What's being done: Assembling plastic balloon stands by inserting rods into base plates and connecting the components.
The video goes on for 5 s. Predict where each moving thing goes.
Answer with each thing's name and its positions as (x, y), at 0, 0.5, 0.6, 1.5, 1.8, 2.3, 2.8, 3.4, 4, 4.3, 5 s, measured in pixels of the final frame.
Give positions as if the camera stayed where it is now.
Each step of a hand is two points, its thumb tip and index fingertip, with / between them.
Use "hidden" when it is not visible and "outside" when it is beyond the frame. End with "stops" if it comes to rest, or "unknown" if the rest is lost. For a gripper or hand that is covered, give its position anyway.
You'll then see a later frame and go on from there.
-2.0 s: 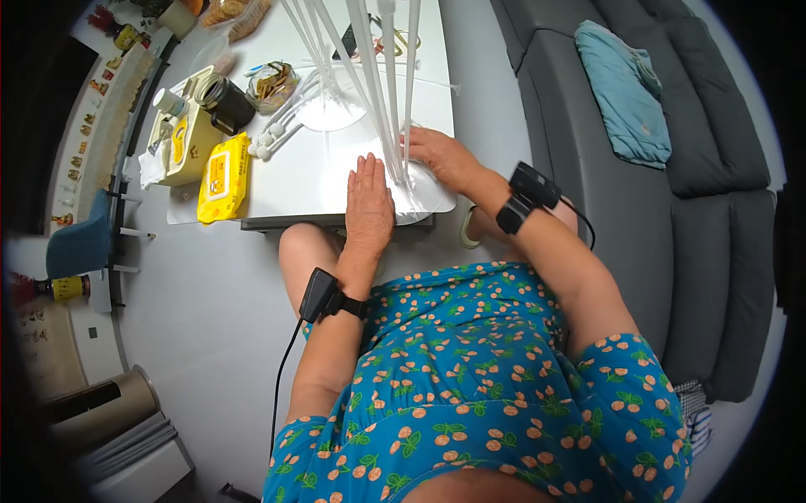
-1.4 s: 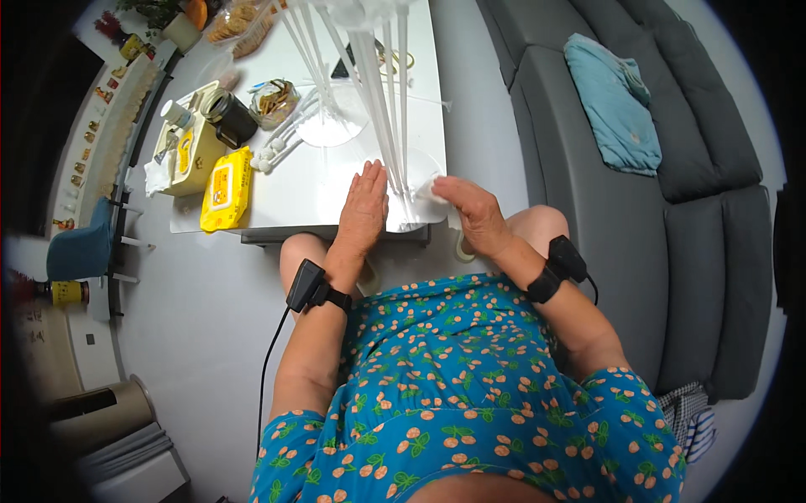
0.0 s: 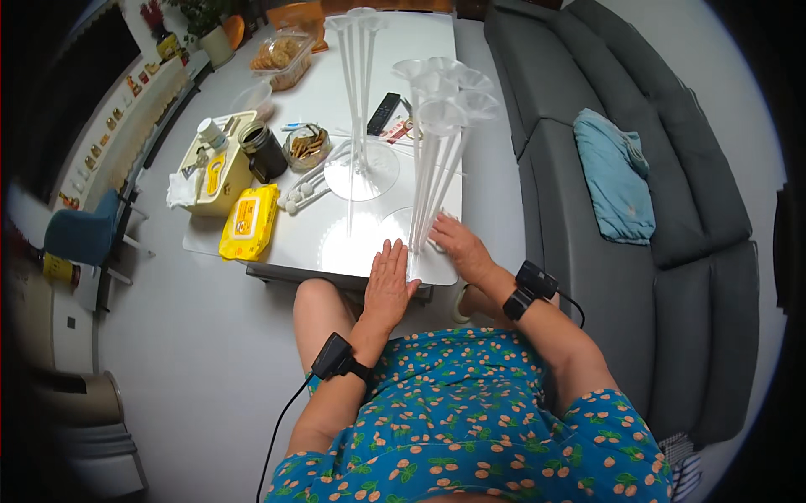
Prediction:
clear balloon stand with many rods: (432, 182) (428, 192) (432, 197) (419, 198) (417, 186) (412, 189) (414, 188) (370, 184) (358, 177) (352, 167) (285, 184)
crumpled white wipe: (435, 239) (411, 264) (409, 270) (395, 256) (397, 237) (392, 237) (383, 272) (385, 282) (419, 276) (444, 237) (477, 226)
left hand: (414, 283)/(404, 248) (412, 285)/(413, 256) (409, 288)/(417, 259) (406, 252)/(417, 230) (419, 227)/(433, 209) (421, 229)/(429, 209) (394, 276)/(402, 254) (392, 292)/(396, 275) (433, 273)/(437, 254) (434, 275)/(429, 240) (379, 275)/(378, 241)
right hand: (442, 246)/(429, 234) (430, 298)/(422, 286) (429, 300)/(419, 288) (445, 304)/(443, 277) (449, 289)/(443, 266) (454, 289)/(446, 272) (444, 290)/(437, 271) (423, 303)/(417, 272) (459, 276)/(450, 258) (469, 239)/(463, 223) (504, 226)/(500, 220)

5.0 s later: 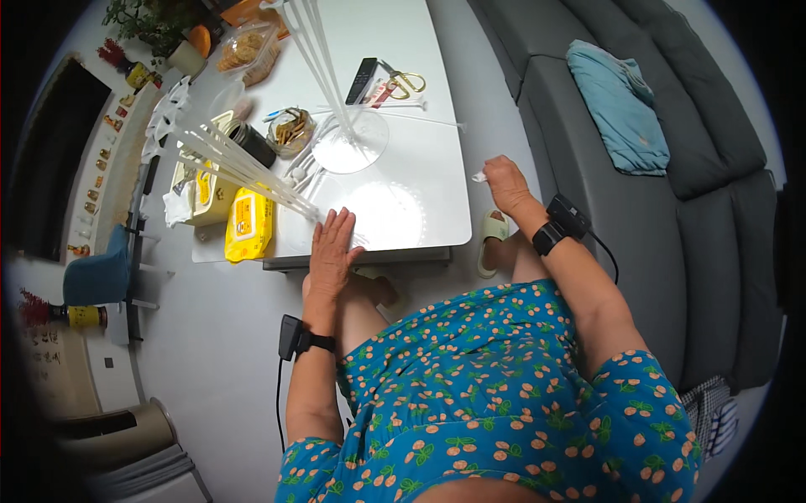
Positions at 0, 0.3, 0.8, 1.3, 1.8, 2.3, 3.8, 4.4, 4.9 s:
clear balloon stand with few rods: (322, 73) (322, 73) (322, 73) (309, 60) (328, 74) (350, 112) (364, 141) (361, 129) (367, 122)
crumpled white wipe: (480, 177) (574, 173) (649, 237) stops
plain translucent plastic rod: hidden hidden hidden hidden (371, 96) (400, 138) (393, 183) (390, 181) (418, 179)
thin plastic rod with cup: (423, 119) (423, 119) (423, 119) (423, 119) (426, 150) (429, 191) (417, 229) (408, 163) (425, 157)
thin plastic rod with cup: (393, 106) (393, 106) (393, 106) (393, 106) (400, 122) (425, 167) (393, 191) hidden hidden
left hand: (361, 250)/(352, 215) (342, 242)/(337, 214) (346, 148)/(330, 125) (344, 104)/(334, 100) (358, 127)/(355, 118) (382, 186)/(385, 171) (372, 225)/(363, 210) (376, 208)/(369, 190) (394, 200)/(390, 184)
right hand: (489, 173)/(484, 168) (584, 176)/(581, 169) (549, 167)/(549, 142) (403, 89)/(393, 67) (416, 110)/(414, 109) (432, 193)/(435, 188) (444, 213)/(448, 212) (426, 203)/(434, 205) (463, 203)/(467, 201)

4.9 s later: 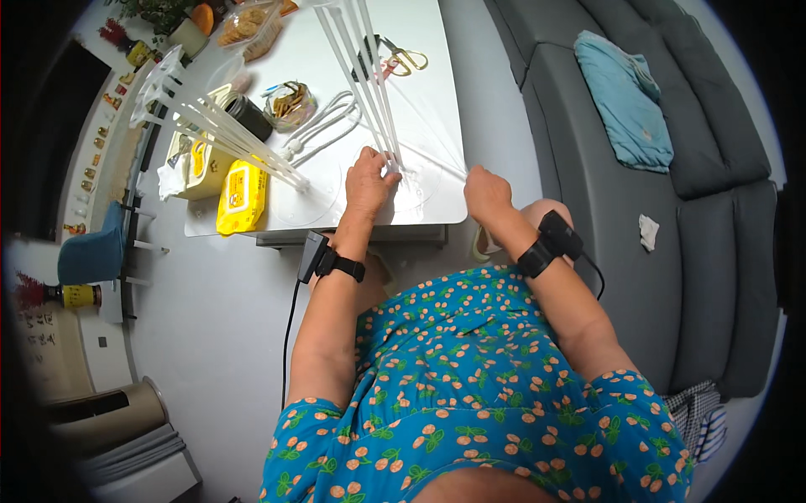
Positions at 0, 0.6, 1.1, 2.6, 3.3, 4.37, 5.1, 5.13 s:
clear balloon stand with few rods: (371, 91) (390, 90) (396, 97) (427, 104) stops
plain translucent plastic rod: (426, 156) (536, 144) (593, 164) (320, 197) (365, 256) (417, 227) (375, 259) (373, 259)
thin plastic rod with cup: (435, 132) (555, 201) (602, 200) (393, 241) (436, 248) (345, 165) (347, 136) (347, 136)
thin plastic rod with cup: hidden (530, 134) hidden hidden (396, 258) (319, 134) (333, 134) (333, 134)
left hand: (398, 177)/(394, 159) (449, 172)/(432, 158) (484, 184)/(459, 183) (376, 269)/(392, 269) (396, 318)/(400, 320) (329, 197)/(319, 202) (294, 223)/(301, 193) (292, 224)/(298, 194)
right hand: (474, 186)/(478, 184) (563, 211)/(561, 214) (612, 239)/(609, 240) (384, 294)/(381, 290) (438, 308)/(439, 304) (469, 313)/(461, 317) (443, 320)/(438, 323) (443, 321)/(437, 323)

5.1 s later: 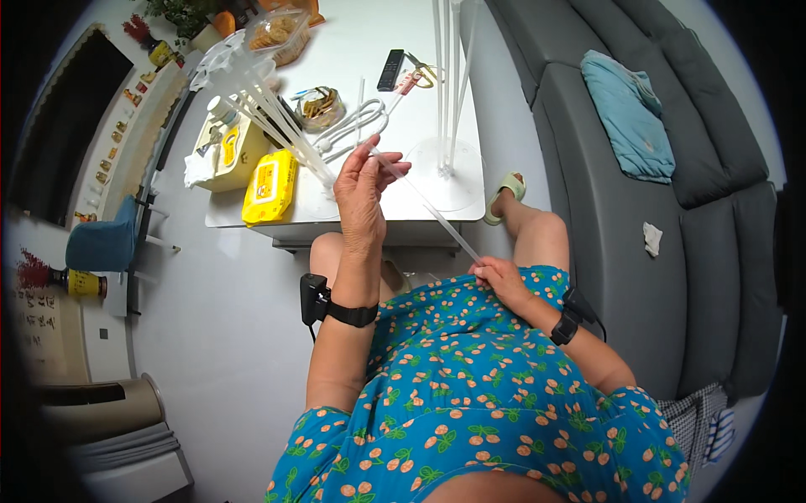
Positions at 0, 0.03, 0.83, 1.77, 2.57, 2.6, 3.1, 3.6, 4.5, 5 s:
plain translucent plastic rod: (426, 204) (424, 204) (473, 216) (522, 204) (511, 209) (508, 209) (493, 216) (502, 213) (534, 224) (561, 199)
left hand: (375, 155)/(378, 138) (374, 155)/(376, 138) (363, 184)/(357, 181) (414, 209)/(416, 209) (398, 219)/(406, 216) (396, 220)/(405, 217) (398, 229)/(405, 224) (412, 228)/(421, 233) (440, 235)/(443, 236) (465, 225)/(468, 224)
right hand: (477, 269)/(472, 274) (477, 270)/(471, 275) (527, 240)/(520, 228) (571, 205)/(563, 200) (582, 201)/(573, 201) (581, 202)/(573, 201) (578, 204)/(570, 208) (594, 187)/(588, 196) (607, 205)/(601, 213) (643, 166)/(636, 176)

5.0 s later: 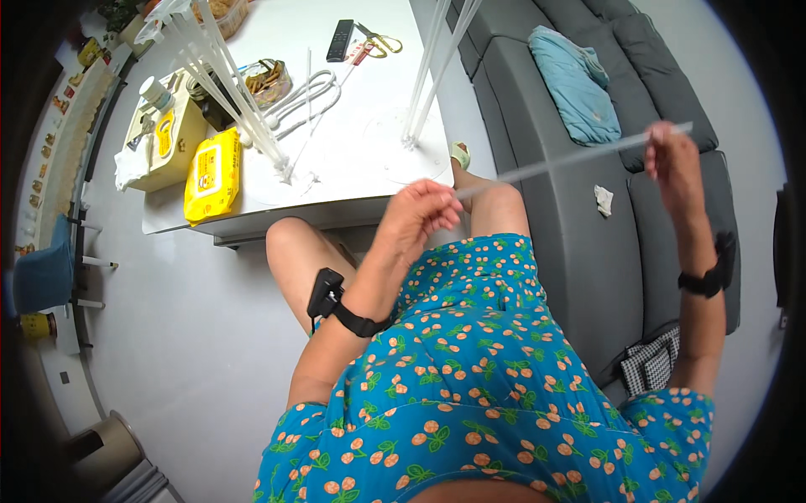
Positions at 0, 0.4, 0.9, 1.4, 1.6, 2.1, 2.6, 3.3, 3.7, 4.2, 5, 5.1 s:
clear balloon stand with few rods: (428, 72) (428, 72) (428, 72) (428, 72) (428, 72) (431, 67) (424, 65) (419, 81) (421, 78) (421, 77) (425, 47) (423, 37)
plain translucent plastic rod: (564, 161) (419, 72) (382, 147) (443, 142) (486, 97) (484, 71) (454, 52) (464, 68) (478, 89) (447, 64) (411, 29) (411, 22)
left hand: (445, 196)/(447, 194) (295, 160)/(298, 156) (248, 169)/(255, 165) (356, 95)/(362, 91) (360, 109)/(368, 105) (395, 126)/(392, 108) (411, 137)/(388, 100) (410, 164)/(378, 132) (406, 164)/(371, 137) (405, 166)/(370, 138) (410, 106)/(387, 77) (414, 49)/(400, 26)
right hand: (656, 128)/(647, 138) (509, 19)/(500, 30) (472, 170)/(474, 171) (457, 154)/(465, 146) (447, 131)/(455, 126) (430, 97)/(438, 93) (422, 116)/(423, 116) (418, 127)/(419, 128) (405, 127)/(405, 124) (396, 131)/(401, 133) (413, 97)/(420, 104) (419, 93)/(427, 101)

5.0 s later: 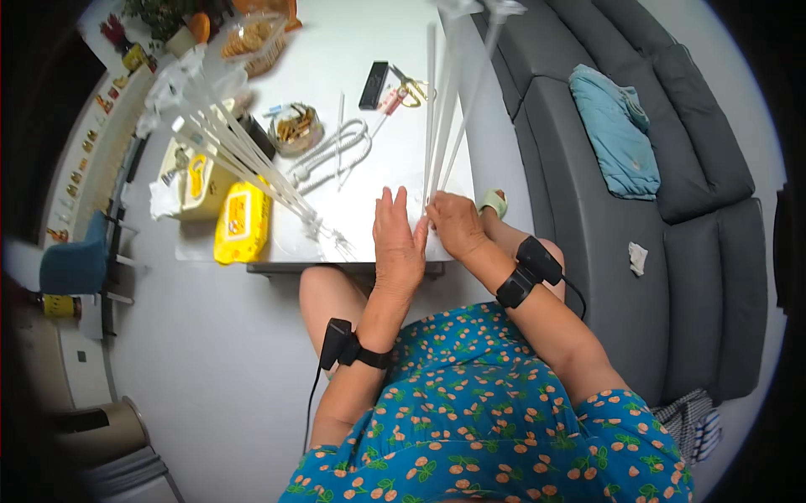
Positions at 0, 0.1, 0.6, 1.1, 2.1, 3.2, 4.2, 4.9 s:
clear balloon stand with few rods: (446, 132) (446, 120) (454, 97) (463, 93) (413, 74) hidden (459, 122) (459, 122)
plain translucent plastic rod: (429, 126) (429, 119) (466, 75) (502, 93) (439, 72) (425, 85) (444, 151) (456, 137)
left hand: (423, 224)/(401, 193) (425, 187)/(411, 162) (526, 85)/(509, 95) (527, 118)/(506, 131) (439, 91)/(429, 122) (419, 115)/(409, 136) (432, 152)/(430, 158) (459, 161)/(465, 139)
right hand: (427, 206)/(434, 212) (433, 205)/(441, 211) (454, 208)/(459, 212) (484, 177)/(503, 164) (376, 191)/(396, 147) (377, 211)/(381, 183) (447, 199)/(457, 163) (475, 180)/(486, 141)

